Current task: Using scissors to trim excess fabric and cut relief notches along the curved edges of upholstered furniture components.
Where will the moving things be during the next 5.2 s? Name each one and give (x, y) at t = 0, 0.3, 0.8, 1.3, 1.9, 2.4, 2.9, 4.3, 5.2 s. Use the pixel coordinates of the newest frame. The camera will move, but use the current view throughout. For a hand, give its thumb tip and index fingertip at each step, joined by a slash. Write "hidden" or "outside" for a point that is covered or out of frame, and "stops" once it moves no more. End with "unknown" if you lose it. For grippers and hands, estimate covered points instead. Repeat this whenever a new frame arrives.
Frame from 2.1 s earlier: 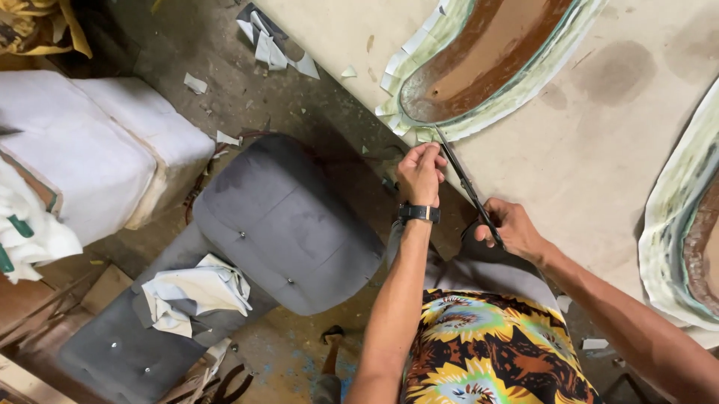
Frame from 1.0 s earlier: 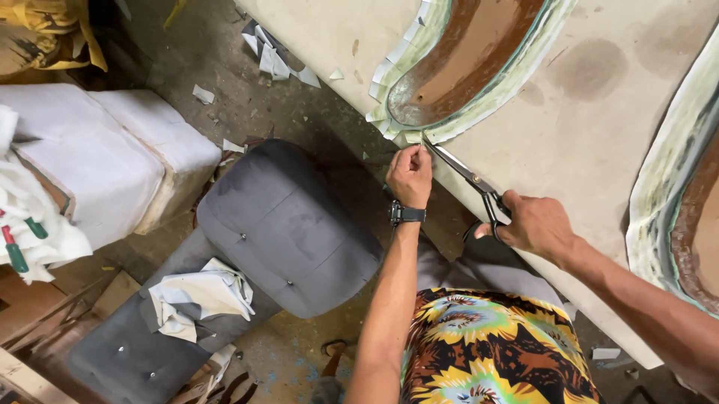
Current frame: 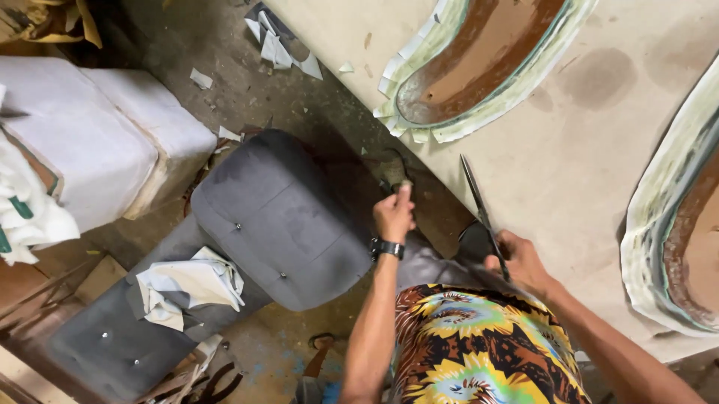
black tailor scissors: (484, 215) (455, 196) (452, 201) (445, 196) (447, 196) (457, 202) (503, 183) (504, 181) (522, 198)
left hand: (407, 189)/(413, 202) (417, 177)/(426, 171) (413, 183)/(425, 174) (415, 179)/(419, 191) (400, 200)/(408, 204) (429, 181)/(436, 187) (456, 154)/(453, 153) (459, 145)/(461, 147) (462, 156)/(448, 153)
right hand: (481, 260)/(493, 254) (443, 235)/(450, 231) (436, 239)/(446, 238) (425, 230)/(440, 232) (427, 229)/(440, 233) (446, 242)/(450, 242) (513, 224)/(527, 216) (515, 223)/(526, 211) (545, 234)/(547, 233)

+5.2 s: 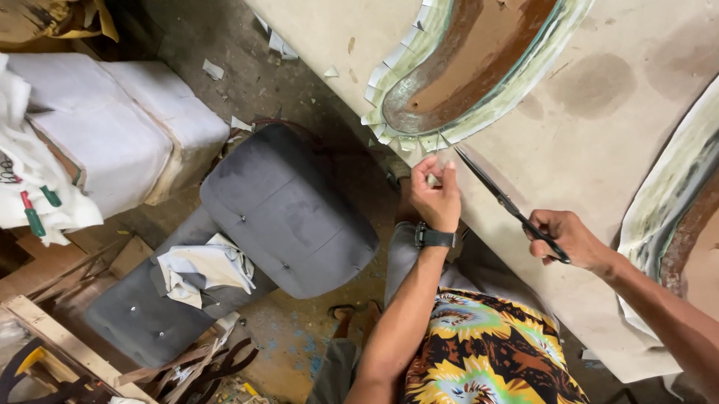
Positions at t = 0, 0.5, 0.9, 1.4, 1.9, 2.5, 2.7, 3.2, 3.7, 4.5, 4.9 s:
black tailor scissors: (511, 206) (509, 206) (510, 205) (509, 206) (492, 198) (503, 229) (485, 212) (476, 196) (471, 192) (544, 194) (535, 169)
left hand: (448, 164)/(435, 160) (447, 145)/(437, 145) (431, 146)/(434, 142) (436, 146)/(437, 147) (433, 146)/(430, 147) (364, 252)/(350, 249) (383, 264)/(383, 259) (454, 142)/(456, 144) (455, 140)/(456, 139) (469, 140)/(467, 143) (465, 137)/(471, 147)
right hand: (530, 246)/(536, 243) (521, 246)/(531, 243) (526, 241)/(531, 244) (524, 239)/(528, 243) (505, 231)/(510, 231) (512, 279)/(524, 269) (479, 259)/(492, 253) (461, 233)/(475, 232) (455, 231)/(468, 231) (563, 236)/(576, 233) (554, 207)/(580, 194)

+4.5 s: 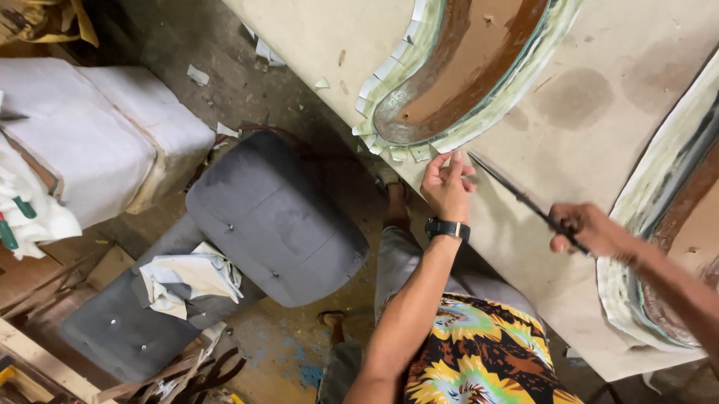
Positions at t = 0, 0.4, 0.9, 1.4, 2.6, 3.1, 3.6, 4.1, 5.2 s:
black tailor scissors: (530, 203) (521, 179) (521, 178) (521, 183) (479, 194) (480, 194) (515, 218) (547, 161) (545, 159)
left hand: (458, 152)/(455, 155) (454, 149)/(460, 159) (454, 150)/(460, 163) (465, 166)/(467, 166) (461, 223)/(463, 225) (461, 213)/(462, 211) (470, 158)/(462, 149) (476, 141)/(482, 151) (476, 140)/(482, 154)
right hand: (548, 245)/(561, 242) (540, 217)/(564, 204) (541, 217)/(556, 211) (539, 222)/(562, 211) (464, 237)/(481, 234) (467, 234)/(482, 232) (522, 263)/(524, 254) (572, 200)/(603, 179) (571, 197)/(598, 177)

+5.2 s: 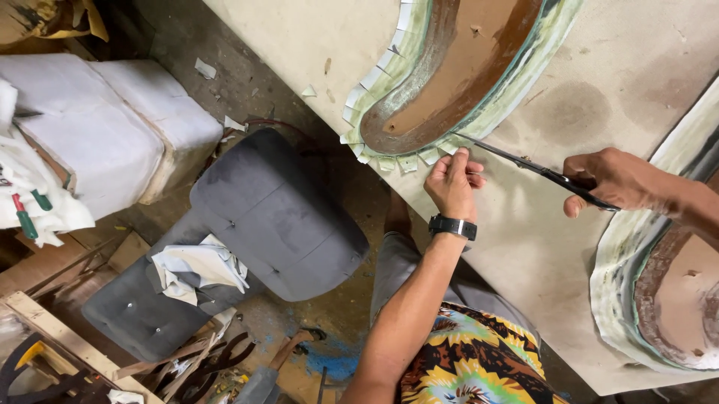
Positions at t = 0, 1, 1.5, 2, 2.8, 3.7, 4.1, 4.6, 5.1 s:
black tailor scissors: (537, 169) (490, 197) (491, 194) (493, 191) (494, 192) (578, 142) (575, 140) (571, 143) (585, 196)
left hand: (463, 150)/(469, 164) (471, 217)/(477, 211) (462, 223)/(468, 217) (463, 220)/(467, 213) (472, 204)/(476, 199) (485, 133)/(490, 145) (487, 130)/(492, 144) (491, 136)/(498, 149) (369, 265)/(373, 237)
right hand: (561, 211)/(591, 190) (475, 242)/(491, 234) (479, 239)/(494, 231) (481, 237)/(496, 232) (481, 239)/(498, 233) (610, 184)/(645, 156) (609, 181)/(639, 156) (600, 185)/(634, 161) (575, 252)/(603, 241)

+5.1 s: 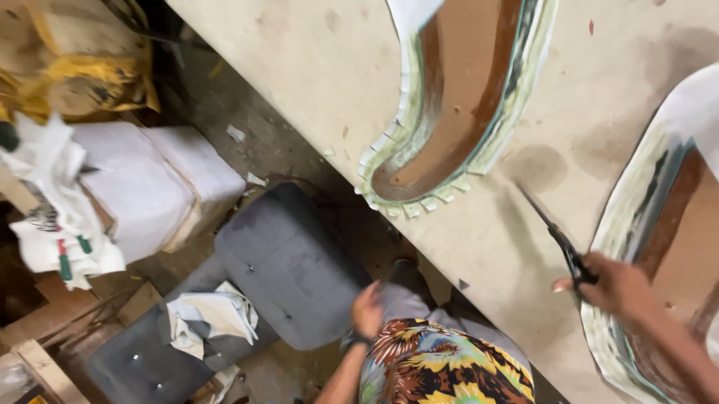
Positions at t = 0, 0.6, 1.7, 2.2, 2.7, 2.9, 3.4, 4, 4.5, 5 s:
black tailor scissors: (558, 238) (534, 249) stops
curved brown panel with notched fabric edge: (458, 92) (458, 92) (434, 83) (291, 11) (278, 9) stops
curved brown panel with plain white fabric edge: (668, 241) (668, 241) (668, 241) (668, 241) (668, 241) (668, 241) (696, 318) (708, 340) (672, 311) (670, 311)
left hand: (377, 306)/(380, 279) (302, 188)/(311, 205) outside outside unknown
right hand: (556, 287)/(580, 278) (509, 344)/(479, 331) (388, 221)/(391, 230) (374, 199)/(381, 219) (409, 234)/(421, 234) (489, 280)/(506, 282) (642, 395)/(631, 393) outside (637, 378)/(629, 379) (631, 382)/(627, 384)

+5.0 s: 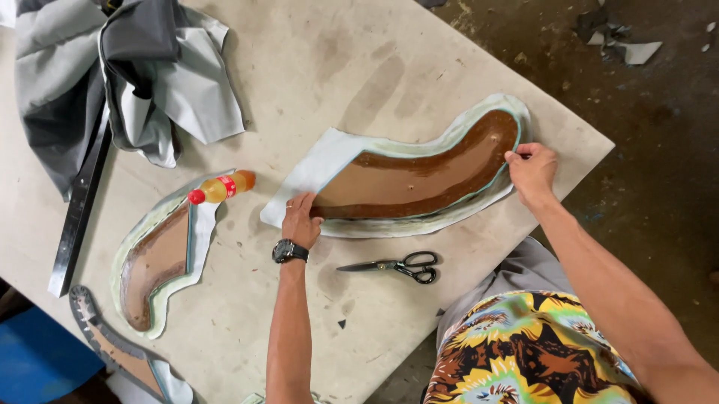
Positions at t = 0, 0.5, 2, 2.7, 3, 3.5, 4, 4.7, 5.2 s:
black tailor scissors: (395, 266) (395, 266) (504, 261) (463, 262) (456, 265) (449, 261) (474, 275) (498, 244) (498, 238)
left hand: (321, 219)/(314, 194) (320, 219)/(312, 193) (447, 288)/(445, 287) (441, 221)/(442, 224) (442, 225)/(441, 229) (444, 227)/(440, 236) (447, 227)/(447, 231) (455, 220)/(465, 226) (458, 215)/(462, 217)
right hand: (507, 152)/(513, 152) (508, 156)/(512, 154) (542, 288)/(535, 274) (454, 293)/(460, 295) (443, 294)/(452, 299) (434, 290)/(444, 296) (473, 312)/(483, 313) (511, 279)/(517, 273) (511, 272)/(524, 266)

